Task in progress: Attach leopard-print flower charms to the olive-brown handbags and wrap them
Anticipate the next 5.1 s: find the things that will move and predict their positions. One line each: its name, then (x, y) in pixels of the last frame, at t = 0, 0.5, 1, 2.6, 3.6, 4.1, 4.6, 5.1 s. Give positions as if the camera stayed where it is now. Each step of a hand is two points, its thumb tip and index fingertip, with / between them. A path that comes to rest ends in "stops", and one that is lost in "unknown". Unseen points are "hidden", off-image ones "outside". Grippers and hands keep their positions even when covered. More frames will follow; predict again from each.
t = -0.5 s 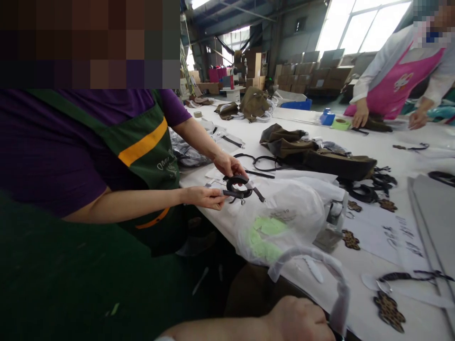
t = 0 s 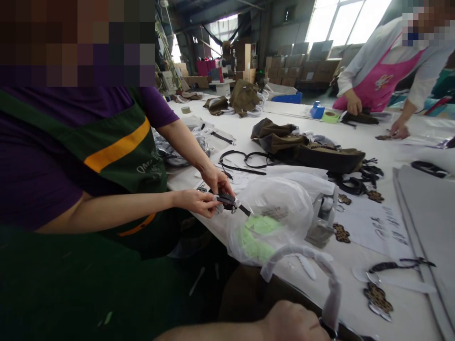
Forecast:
olive-brown handbag with wrapped handles: (267, 303) (278, 324) (285, 331) hidden hidden outside outside outside
left hand: outside/(316, 338) outside (327, 333)/(326, 338) unknown

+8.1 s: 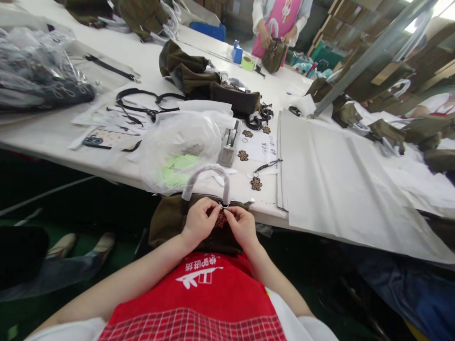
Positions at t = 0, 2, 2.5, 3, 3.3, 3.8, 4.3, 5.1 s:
olive-brown handbag with wrapped handles: (198, 225) (213, 210) (196, 231) (196, 229) (196, 227) (199, 228) (203, 225) (200, 227)
leopard-print flower charm with cord: (220, 219) hidden (221, 212) (223, 217) (222, 216) (227, 214) (232, 220) hidden
left hand: (219, 206)/(219, 212) (213, 193)/(213, 198) (218, 202)/(217, 201) (222, 210)/(223, 204) (223, 211)/(223, 205) (228, 206)/(229, 209) (235, 213)/(232, 217) (231, 216)/(230, 220)
right hand: (227, 212)/(225, 211) (226, 210)/(223, 201) (227, 211)/(226, 210) (230, 208)/(225, 211) (224, 207)/(224, 213) (235, 208)/(236, 205) (240, 217)/(235, 207) (237, 223)/(235, 206)

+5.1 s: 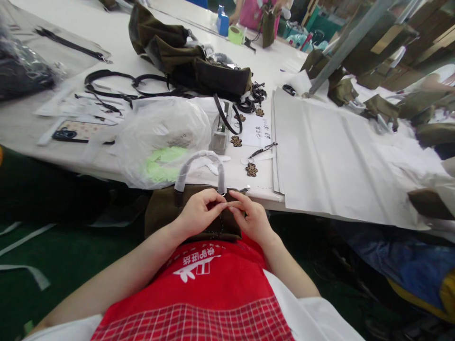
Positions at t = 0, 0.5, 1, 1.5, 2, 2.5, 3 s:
olive-brown handbag with wrapped handles: (194, 218) (191, 214) (193, 219) (193, 218) (191, 218) (188, 224) (192, 213)
left hand: (226, 204)/(225, 208) (226, 206)/(225, 211) (225, 205)/(223, 213) (217, 204)/(218, 202) (213, 207)/(217, 208) (215, 210)/(210, 212) (220, 211)/(218, 212)
right hand: (233, 210)/(230, 193) (231, 211)/(225, 195) (230, 210)/(220, 195) (225, 208)/(226, 206) (227, 207)/(229, 208) (219, 209)/(223, 211) (218, 209)/(221, 210)

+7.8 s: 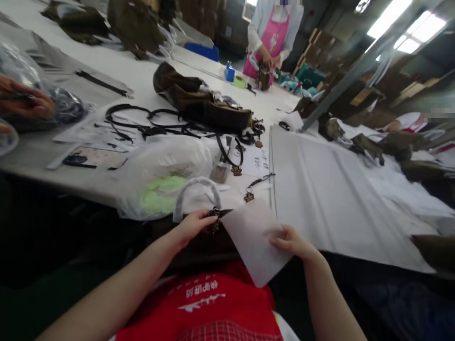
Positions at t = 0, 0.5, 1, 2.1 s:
olive-brown handbag with wrapped handles: (199, 241) (202, 251) (199, 250) (193, 250)
leopard-print flower charm with cord: (215, 219) (222, 231) (215, 234) (219, 229)
small white wrapping paper sheet: (257, 240) (217, 264) (209, 266) (217, 259)
left hand: (220, 219)/(220, 220) (229, 228)/(223, 231) (214, 239)/(206, 238) (217, 224)/(219, 224)
right hand: (271, 242)/(266, 237) (234, 237)/(225, 238) (218, 229)/(217, 230) (219, 239)/(221, 227)

